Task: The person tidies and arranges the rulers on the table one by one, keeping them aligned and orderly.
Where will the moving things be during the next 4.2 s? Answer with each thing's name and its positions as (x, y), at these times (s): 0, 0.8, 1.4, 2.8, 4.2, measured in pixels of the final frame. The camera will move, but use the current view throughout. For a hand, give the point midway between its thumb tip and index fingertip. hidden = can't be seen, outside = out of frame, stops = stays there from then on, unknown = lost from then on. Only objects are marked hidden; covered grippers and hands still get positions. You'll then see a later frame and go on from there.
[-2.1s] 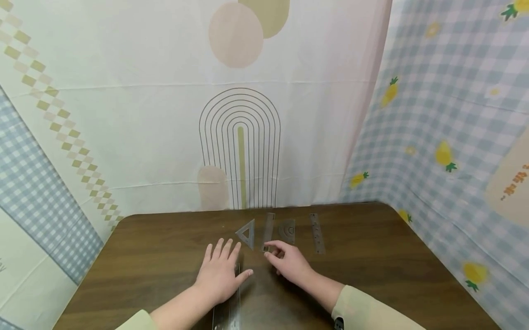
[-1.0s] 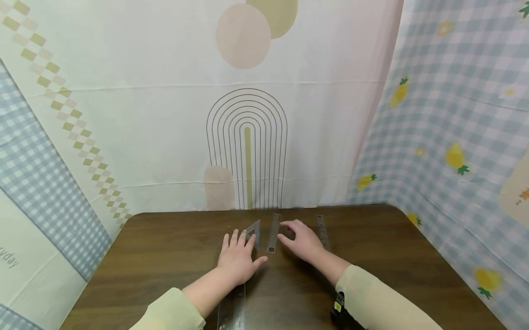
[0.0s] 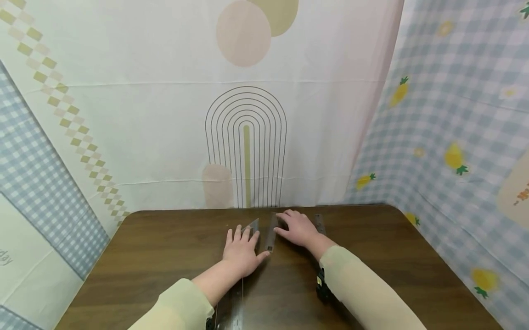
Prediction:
right hand: (277, 221) (277, 217) (278, 216) (278, 215) (277, 208)

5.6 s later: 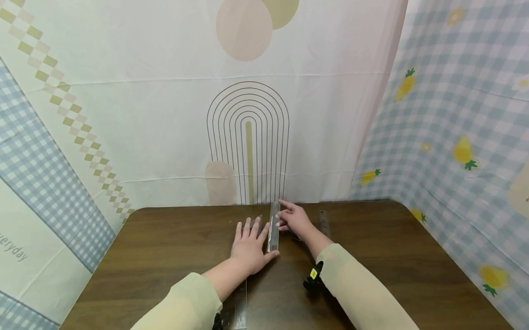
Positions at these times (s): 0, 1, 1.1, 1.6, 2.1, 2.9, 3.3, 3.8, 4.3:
clear plain straight ruler: (274, 226) (272, 241) (273, 243) (270, 253) (267, 266) (263, 283) (261, 290) stops
right hand: (281, 205) (278, 218) (278, 219) (276, 227) (272, 237) (266, 252) (263, 258) (263, 261) (262, 264)

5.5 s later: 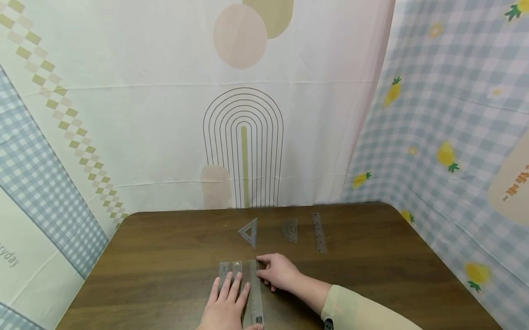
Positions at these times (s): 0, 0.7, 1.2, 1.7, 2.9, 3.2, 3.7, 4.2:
clear plain straight ruler: (256, 294) (255, 290) (253, 290) (256, 310) stops
right hand: (258, 266) (257, 265) (257, 264) (261, 261) (286, 245) (292, 242) (302, 240) (312, 234)

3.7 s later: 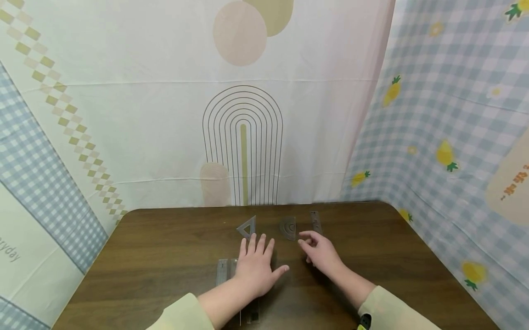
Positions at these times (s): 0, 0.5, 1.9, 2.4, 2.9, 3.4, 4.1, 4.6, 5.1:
right hand: (301, 238) (311, 232) (322, 222) (322, 216) (320, 213) stops

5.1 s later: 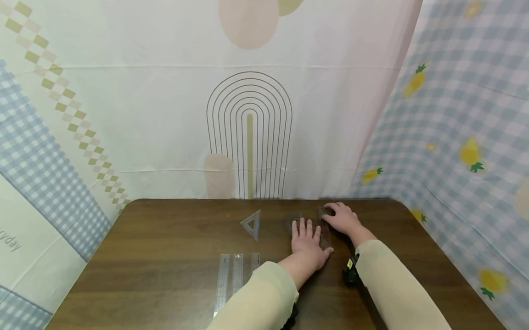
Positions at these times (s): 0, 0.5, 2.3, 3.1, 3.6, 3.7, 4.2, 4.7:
clear ruler with dark patterns: (325, 228) (325, 227) (325, 224) (325, 226) (322, 224) (320, 224) (314, 226) (307, 229)
right hand: (325, 210) (327, 208) (331, 205) (330, 205) (327, 204) (327, 204) (321, 204) (313, 208)

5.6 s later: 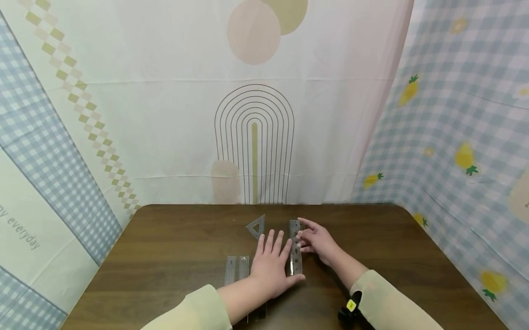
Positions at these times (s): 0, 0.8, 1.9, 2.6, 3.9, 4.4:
clear ruler with dark patterns: (295, 247) (287, 266) (281, 283) stops
left hand: (300, 257) (290, 276) unknown
right hand: (301, 225) (292, 241) (284, 255) (280, 259) stops

